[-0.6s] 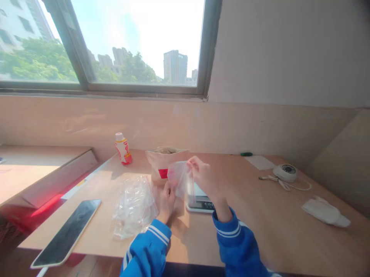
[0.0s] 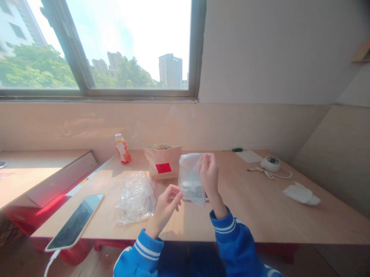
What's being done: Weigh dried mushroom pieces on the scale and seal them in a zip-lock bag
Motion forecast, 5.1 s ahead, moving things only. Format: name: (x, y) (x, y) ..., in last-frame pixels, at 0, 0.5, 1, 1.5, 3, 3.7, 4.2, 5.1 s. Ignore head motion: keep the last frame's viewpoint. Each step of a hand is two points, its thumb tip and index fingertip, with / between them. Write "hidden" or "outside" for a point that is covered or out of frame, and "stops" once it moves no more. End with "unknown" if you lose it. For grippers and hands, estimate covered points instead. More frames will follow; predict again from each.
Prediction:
clear zip-lock bag: (192, 178) (187, 183) (160, 184) (146, 193) stops
left hand: (182, 193)/(180, 197) (185, 201)/(179, 188) (140, 193)/(141, 185) (124, 194)/(114, 180) (189, 197)/(185, 185) stops
right hand: (206, 155)/(202, 161) (198, 158)/(193, 165) (183, 163)/(181, 165) (167, 158)/(173, 142) (204, 193)/(208, 185) (202, 193)/(208, 185) (216, 183)/(213, 183) (218, 183)/(214, 184)

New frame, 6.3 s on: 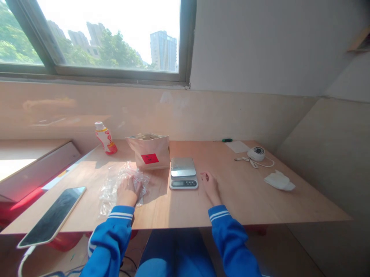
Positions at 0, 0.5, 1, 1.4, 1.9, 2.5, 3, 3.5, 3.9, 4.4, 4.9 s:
brown paper pouch with red label: (150, 152) (148, 152) (147, 161) (152, 162) (156, 161) stops
left hand: (139, 182)/(133, 176) (138, 182)/(134, 176) (140, 183)/(139, 174) (133, 179)/(135, 173) (144, 176)/(145, 170) (142, 175)/(143, 174) (140, 175)/(141, 174) (140, 175)/(140, 174) (140, 175)/(140, 173) (137, 175)/(138, 174) (137, 175)/(138, 173)
right hand: (205, 174)/(201, 175) (153, 144)/(143, 135) (150, 165)/(146, 166) (153, 171)/(149, 166) (156, 173)/(157, 171) (153, 175)/(153, 175) (149, 176)/(149, 174) (186, 164)/(186, 161) (163, 178)/(159, 175) (148, 177)/(148, 173) (149, 180)/(146, 177)

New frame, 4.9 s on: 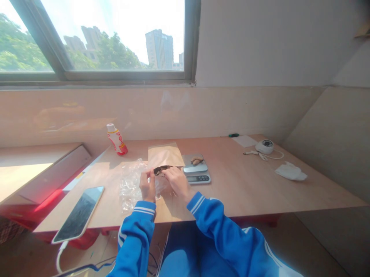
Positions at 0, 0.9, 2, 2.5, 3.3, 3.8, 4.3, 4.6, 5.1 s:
clear zip-lock bag: (143, 184) (143, 184) (143, 184) (143, 184) (143, 184) (143, 184) (143, 184) (143, 184) (152, 187)
pale dried mushroom piece: (161, 172) (190, 163) stops
round dried mushroom piece: hidden hidden (169, 171) (167, 171) (178, 171) (201, 164) stops
left hand: (153, 172)/(153, 171) (153, 172)/(152, 171) (155, 173)/(155, 171) (152, 173)/(152, 171) (152, 172)/(151, 171) (149, 173)/(151, 170) (153, 175)/(153, 168) (152, 175)/(151, 170) (156, 184)/(154, 185)
right hand: (165, 176)/(162, 174) (179, 176)/(176, 172) (173, 176)/(174, 171) (167, 176)/(171, 170) (177, 173)/(179, 167) (203, 167)/(201, 163) (219, 168)/(217, 165) (215, 170)/(212, 167) (217, 170)/(213, 167)

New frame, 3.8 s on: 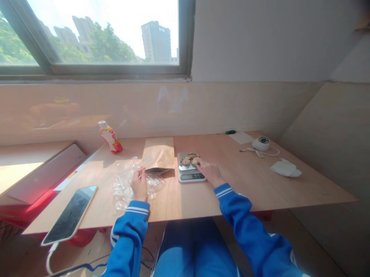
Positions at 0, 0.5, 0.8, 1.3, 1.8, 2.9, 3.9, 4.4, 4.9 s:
clear zip-lock bag: (143, 183) (143, 183) (143, 183) (145, 186) (161, 180) (175, 167) (173, 170) stops
pale dried mushroom piece: (185, 162) (185, 162) (185, 162) (185, 162) (185, 162) (185, 162) (187, 161) (187, 148) (175, 176)
round dried mushroom piece: (196, 162) (197, 162) (197, 162) (197, 162) (197, 162) (197, 162) (172, 170) stops
left hand: (144, 171)/(145, 168) (147, 174)/(147, 167) (146, 174)/(145, 168) (151, 182)/(149, 183) (165, 187)/(167, 184) (169, 171)/(168, 170) (165, 173)/(164, 174) stops
right hand: (198, 165)/(197, 161) (214, 166)/(213, 162) (210, 168)/(207, 164) (212, 167)/(208, 165) (205, 174)/(201, 171) (196, 165)/(198, 160) (187, 165)/(185, 160) (190, 148)/(193, 145) (178, 160)/(173, 157)

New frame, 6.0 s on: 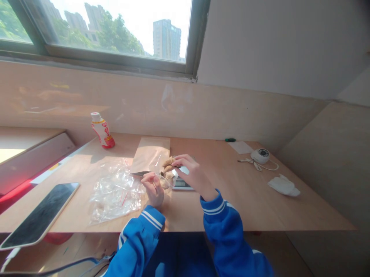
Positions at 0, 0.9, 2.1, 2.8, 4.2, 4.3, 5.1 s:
clear zip-lock bag: (165, 177) (163, 174) (188, 192) (188, 193) stops
left hand: (156, 178)/(154, 178) (155, 180)/(153, 180) (176, 178)/(175, 181) (175, 179)/(174, 181) (175, 182)/(173, 182) (175, 182)/(173, 183) (171, 181)/(174, 180)
right hand: (177, 167)/(172, 166) (166, 183)/(175, 165) (204, 181)/(202, 181) (207, 181)/(204, 182) (203, 183)/(201, 183) stops

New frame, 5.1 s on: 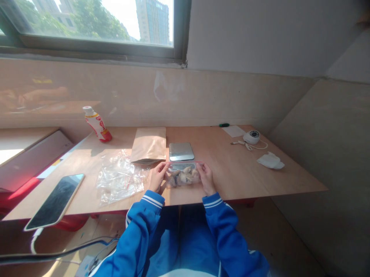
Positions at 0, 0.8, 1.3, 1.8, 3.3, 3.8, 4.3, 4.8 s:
left hand: (169, 164)/(171, 164) (172, 166)/(172, 166) (174, 167)/(174, 168) (175, 169)/(176, 169) (174, 167)/(172, 171) (177, 169)/(178, 168) stops
right hand: (197, 164)/(196, 166) (196, 165)/(195, 165) (197, 164)/(196, 165) (195, 165)/(193, 166) (188, 166)/(188, 167) (186, 167)/(185, 167) (183, 169)/(181, 167) (180, 169)/(180, 169)

